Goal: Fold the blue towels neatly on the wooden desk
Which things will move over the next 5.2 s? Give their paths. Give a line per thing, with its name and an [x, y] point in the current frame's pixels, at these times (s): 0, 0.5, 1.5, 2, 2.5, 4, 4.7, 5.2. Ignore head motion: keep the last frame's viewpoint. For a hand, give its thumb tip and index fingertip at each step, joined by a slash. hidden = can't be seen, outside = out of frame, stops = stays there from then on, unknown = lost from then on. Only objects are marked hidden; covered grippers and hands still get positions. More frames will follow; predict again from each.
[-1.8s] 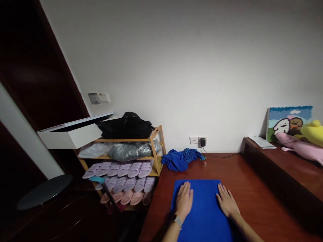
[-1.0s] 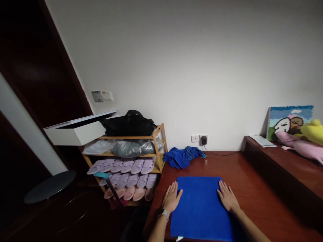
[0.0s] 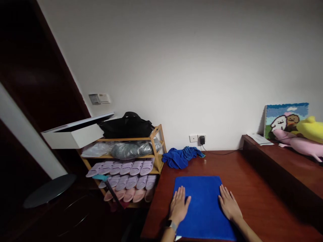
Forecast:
blue towel folded into a square: [202, 205] [202, 205] [202, 205] [202, 205] [202, 205] [221, 191] [230, 176] [231, 162]
left hand: [189, 197]/[185, 187] [180, 197]/[177, 188] [183, 207]/[177, 196] [204, 212]/[201, 197] [189, 220]/[185, 204] [164, 189]/[166, 184] stops
right hand: [219, 196]/[220, 187] [221, 202]/[221, 191] [223, 205]/[222, 194] [225, 217]/[224, 204] [225, 217]/[225, 204] [214, 199]/[215, 188] [220, 192]/[221, 182] [223, 172]/[224, 166]

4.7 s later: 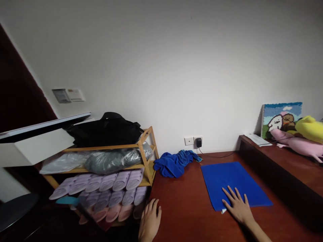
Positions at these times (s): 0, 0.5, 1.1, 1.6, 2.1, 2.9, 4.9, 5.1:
blue towel folded into a square: [233, 184] [231, 166] stops
long blue towel with white tag: [171, 165] [171, 165] [171, 165] [167, 172] [198, 230] outside [231, 233] [218, 230]
left hand: [157, 206]/[159, 199] [158, 207]/[159, 199] [157, 209]/[159, 201] [157, 211]/[158, 201] [157, 208]/[161, 201] [201, 230]/[197, 219] [139, 190]/[137, 188] [157, 187]/[158, 186]
right hand: [223, 202]/[222, 190] [224, 177]/[223, 170] [202, 174]/[201, 174] [172, 194]/[170, 194] outside/[227, 238] [226, 229]/[221, 224] unknown

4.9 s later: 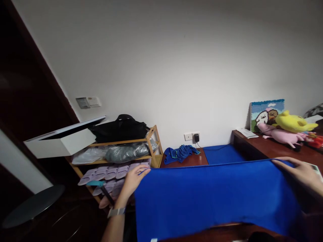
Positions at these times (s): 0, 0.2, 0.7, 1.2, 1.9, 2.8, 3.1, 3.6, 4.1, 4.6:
long blue towel with white tag: [215, 195] [209, 199] stops
left hand: [149, 168]/[148, 169] [162, 170]/[163, 171] [170, 192]/[168, 184] [167, 192]/[166, 185] [171, 184]/[170, 177] stops

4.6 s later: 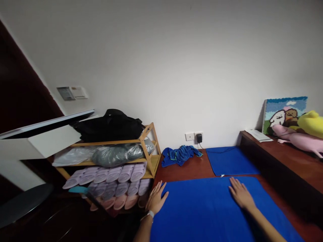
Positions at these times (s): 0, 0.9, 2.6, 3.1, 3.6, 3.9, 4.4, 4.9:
left hand: [166, 191]/[166, 182] [166, 219]/[166, 205] [155, 230]/[156, 212] [146, 235]/[147, 215] unknown
right hand: [229, 187]/[229, 179] [183, 218]/[184, 202] unknown

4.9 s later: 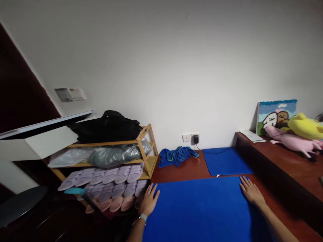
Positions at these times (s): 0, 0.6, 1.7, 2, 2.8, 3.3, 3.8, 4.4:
right hand: [240, 184]/[239, 177] [199, 186]/[198, 178] [200, 185]/[202, 176] [182, 192]/[184, 182] [227, 188]/[227, 179] [200, 194]/[202, 184] unknown

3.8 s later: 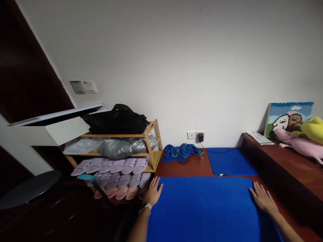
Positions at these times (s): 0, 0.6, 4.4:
left hand: [161, 184]/[159, 177] [160, 184]/[159, 177] [260, 233]/[257, 228]

